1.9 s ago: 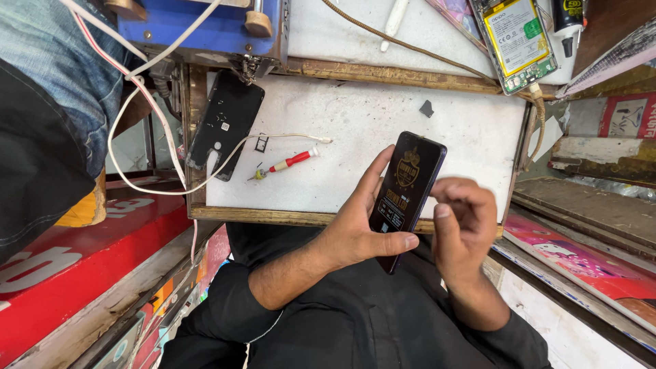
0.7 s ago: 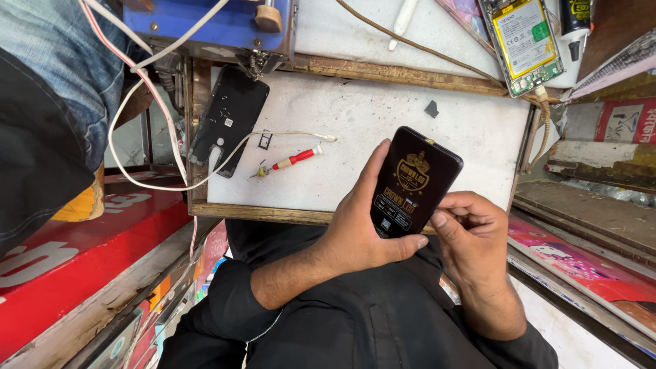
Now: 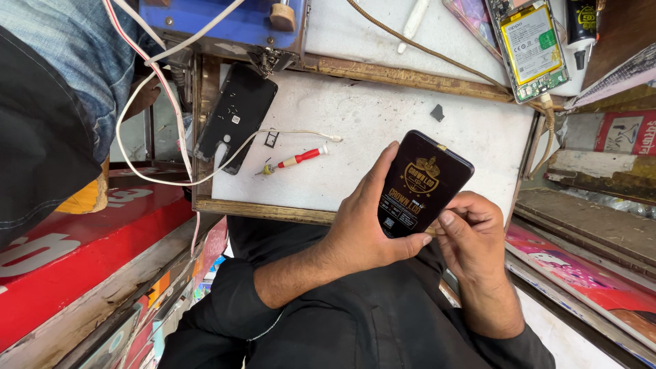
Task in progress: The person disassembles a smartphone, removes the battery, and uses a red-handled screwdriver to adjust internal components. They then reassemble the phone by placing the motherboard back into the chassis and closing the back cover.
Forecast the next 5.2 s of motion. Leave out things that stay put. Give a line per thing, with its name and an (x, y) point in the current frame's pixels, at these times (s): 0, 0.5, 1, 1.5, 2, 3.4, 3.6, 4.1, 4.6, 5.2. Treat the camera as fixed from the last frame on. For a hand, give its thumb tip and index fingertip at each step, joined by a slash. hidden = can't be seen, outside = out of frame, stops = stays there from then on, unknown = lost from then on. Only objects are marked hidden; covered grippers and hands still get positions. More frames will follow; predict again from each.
black smartphone with open back: (421, 187) (420, 184) (405, 170) (391, 167) (385, 170) stops
left hand: (427, 240)/(390, 144) (425, 237)/(392, 140) (394, 187)/(397, 150) (387, 195)/(407, 175) (338, 193)/(346, 180) (325, 193)/(330, 180) (326, 193)/(331, 180) (327, 192)/(331, 182) (296, 180)/(296, 168) (291, 176)/(290, 160)
right hand: (447, 214)/(442, 205) (447, 208)/(440, 198) (427, 176)/(428, 162) (459, 166)/(466, 148) (458, 174)/(451, 156) (439, 199)/(428, 178) (440, 197)/(429, 180) (439, 196)/(430, 180) (434, 195)/(426, 182) (440, 191)/(434, 179)

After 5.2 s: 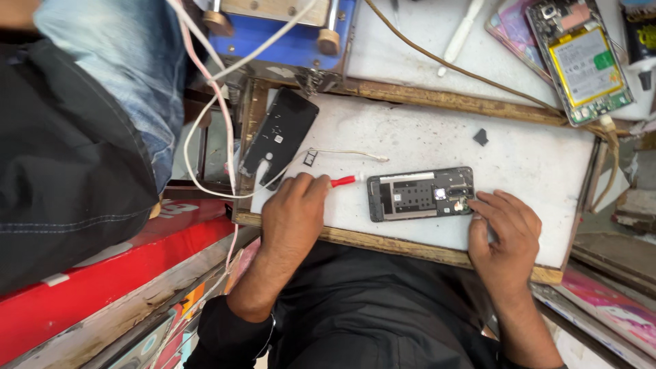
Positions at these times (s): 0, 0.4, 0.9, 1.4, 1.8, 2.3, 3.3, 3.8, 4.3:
red-handled screwdriver: (332, 183) (303, 168) (319, 168) (317, 167) (382, 168) (430, 168) (426, 109) (425, 127) (431, 141)
small black cover plate: (481, 136) (481, 136) (481, 136) (460, 145) (407, 197) (421, 176) (449, 133) (448, 138) (448, 144)
left hand: (327, 194)/(327, 179) (318, 178)/(277, 146) (332, 178)/(300, 142) (330, 175)/(298, 139) (400, 200)/(400, 189) (442, 193)/(438, 192) (445, 139)/(447, 128) (435, 141)/(444, 134) (437, 152)/(442, 150)
right hand: (479, 217)/(472, 204) (481, 216)/(474, 202) (495, 166)/(503, 146) (463, 152)/(469, 145) (414, 203)/(413, 190) (498, 203)/(499, 189) (456, 140)/(457, 132) (449, 143)/(454, 130) (449, 146)/(455, 132)

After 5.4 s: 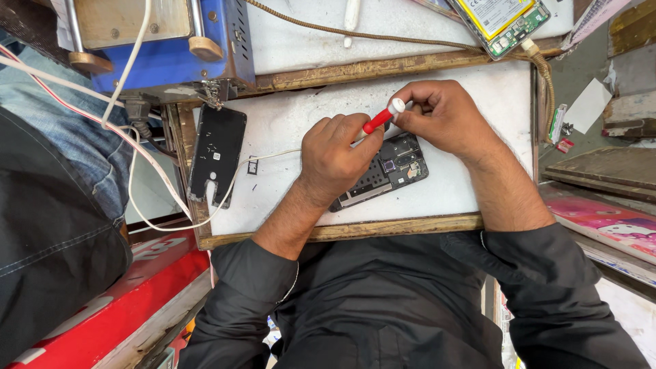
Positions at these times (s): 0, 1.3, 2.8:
red-handled screwdriver: (369, 127) (353, 107) (390, 147)
left hand: (376, 130)/(378, 130) (376, 128)/(371, 112) (410, 170)/(402, 164)
right hand: (396, 119)/(392, 111) (391, 121)/(390, 114) (454, 149)/(452, 142)

